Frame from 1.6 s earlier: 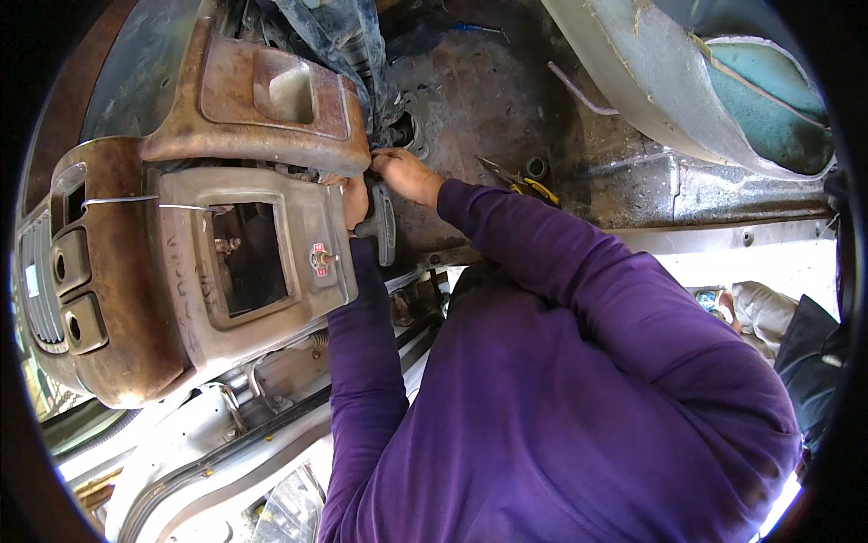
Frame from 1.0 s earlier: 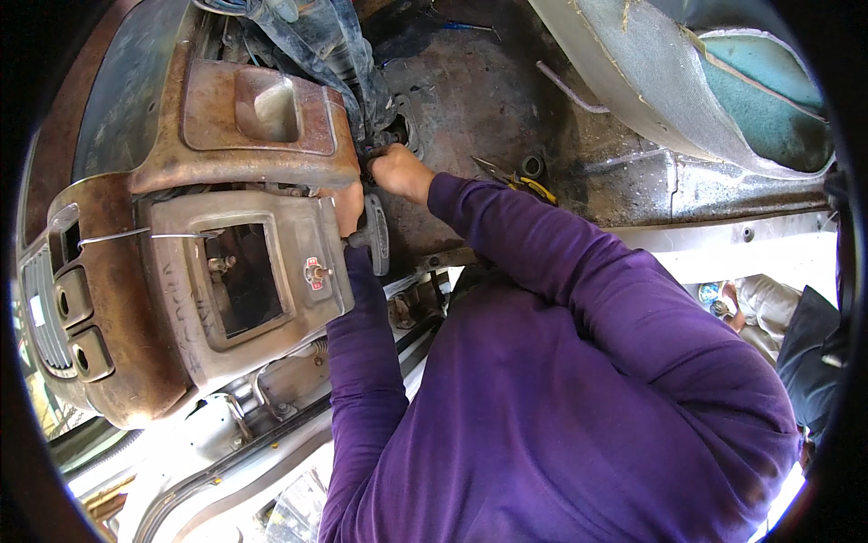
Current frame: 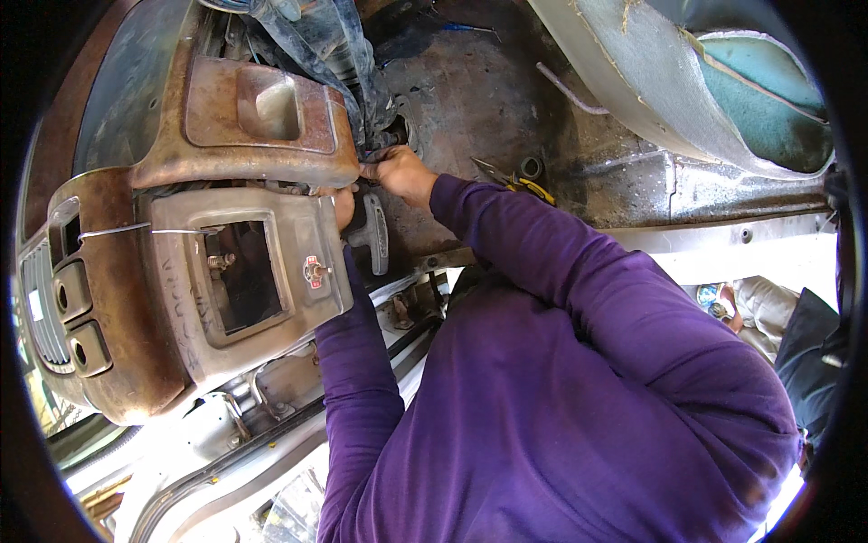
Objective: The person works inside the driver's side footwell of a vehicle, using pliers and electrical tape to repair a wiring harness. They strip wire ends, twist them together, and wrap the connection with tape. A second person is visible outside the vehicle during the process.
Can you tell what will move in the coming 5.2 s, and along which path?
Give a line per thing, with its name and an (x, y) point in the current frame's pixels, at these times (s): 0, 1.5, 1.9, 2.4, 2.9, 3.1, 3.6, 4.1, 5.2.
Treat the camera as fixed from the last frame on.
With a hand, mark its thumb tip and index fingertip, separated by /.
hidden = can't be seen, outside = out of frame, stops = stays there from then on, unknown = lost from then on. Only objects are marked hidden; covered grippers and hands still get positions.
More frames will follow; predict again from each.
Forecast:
left hand: (345, 173)/(340, 169) (333, 153)/(331, 155) (346, 162)/(337, 159) (341, 166)/(336, 160) (340, 172)/(336, 166) (343, 171)/(338, 165) (337, 168)/(312, 168) (345, 174)/(333, 164) (345, 168)/(338, 162)

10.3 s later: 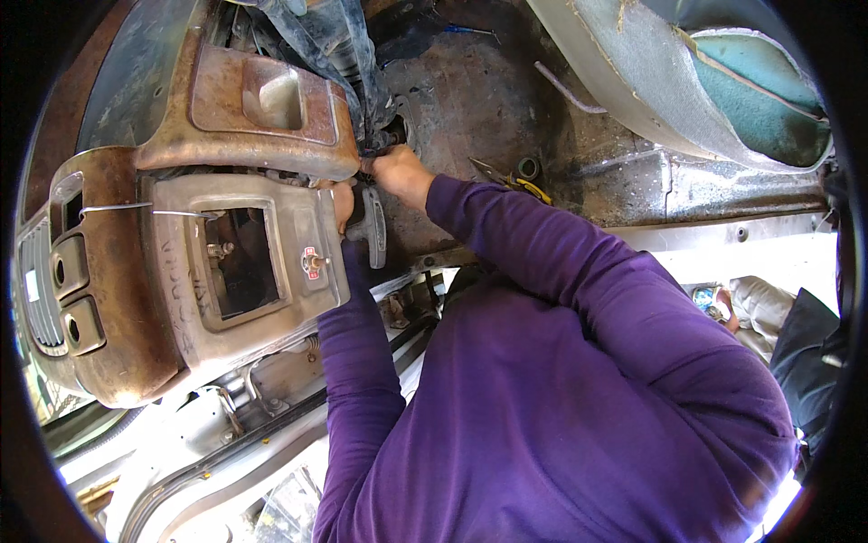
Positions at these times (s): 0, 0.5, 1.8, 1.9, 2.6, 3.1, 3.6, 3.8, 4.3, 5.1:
left hand: (345, 166)/(340, 159) (339, 168)/(325, 168) (344, 167)/(331, 158) (347, 172)/(333, 163) (341, 174)/(333, 173) (345, 173)/(337, 171) (344, 169)/(335, 163) (346, 174)/(340, 171) (350, 168)/(344, 166) (349, 176)/(345, 165)

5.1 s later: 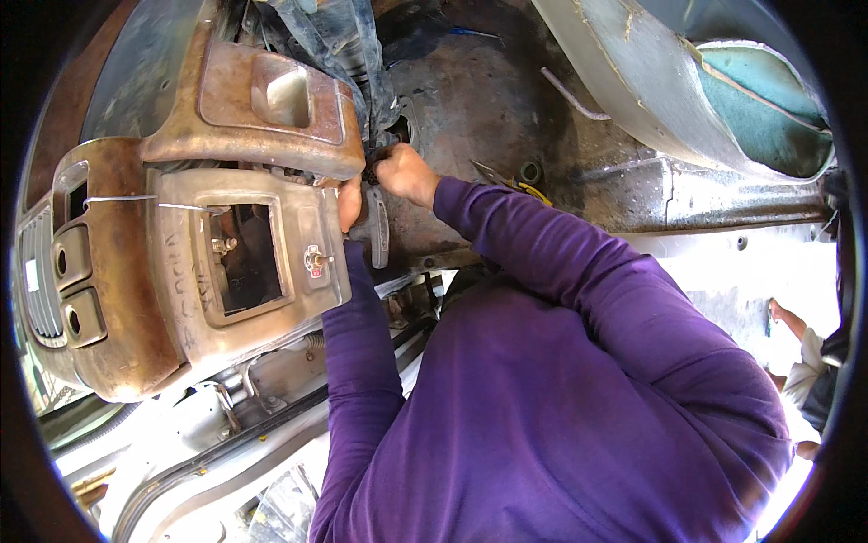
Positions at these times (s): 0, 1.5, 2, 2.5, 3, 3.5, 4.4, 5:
wiring harness with red and blue wires: (369, 166) (357, 151) (359, 142) (335, 155) (335, 172) stops
left hand: (351, 175)/(347, 164) (358, 158)/(341, 154) (371, 145)/(349, 133) (380, 142)/(325, 134) (370, 179)/(362, 185) (403, 224)/(397, 218) (472, 212)/(446, 203) (475, 209)/(451, 199)
right hand: (379, 167)/(376, 167) (428, 168)/(434, 168) (519, 183)/(521, 179) (525, 186)/(527, 175) (531, 176)/(532, 168) (535, 175)/(537, 165) (492, 136)/(489, 126) (448, 116)/(440, 96)

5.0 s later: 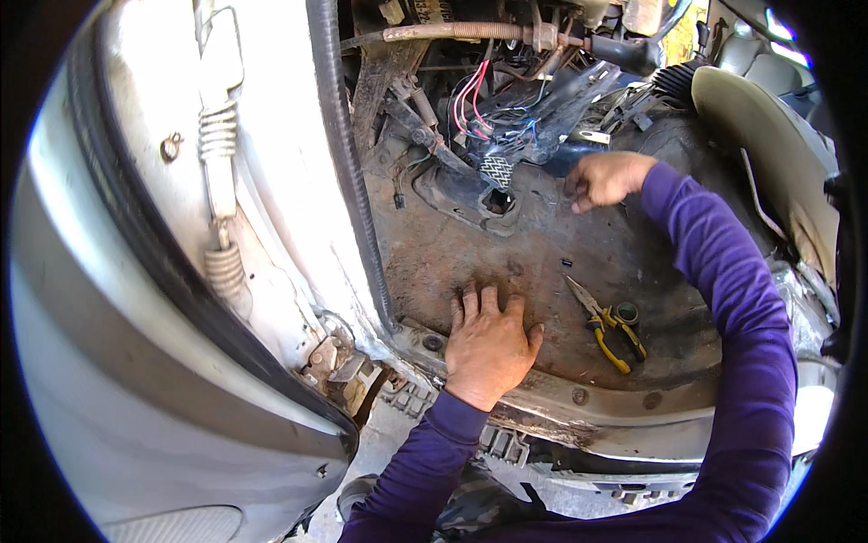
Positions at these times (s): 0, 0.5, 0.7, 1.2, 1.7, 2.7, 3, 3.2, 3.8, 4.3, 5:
wiring harness with red and blue wires: (477, 119) (477, 119) (477, 119) (477, 119) (477, 119) (477, 119) (477, 119) (477, 119) (463, 108) (456, 99) (458, 95)
left hand: (536, 326)/(511, 299) (532, 318)/(506, 287) (529, 315)/(507, 282) (529, 316)/(509, 281) (532, 320)/(511, 286) (530, 298)/(513, 276) (452, 154)/(432, 152) (422, 143)/(426, 154) (409, 139)/(422, 125) (406, 127)/(419, 116) (436, 116)/(416, 118)
right hand: (575, 211)/(573, 197) (561, 126)/(574, 134) (547, 105)/(564, 128) (537, 79)/(538, 76) (537, 78)/(540, 89) (519, 72)/(513, 71) (509, 67)/(518, 66) (505, 72)/(505, 74) (510, 68)/(493, 57) (498, 73)/(492, 57) (512, 74)/(498, 70)

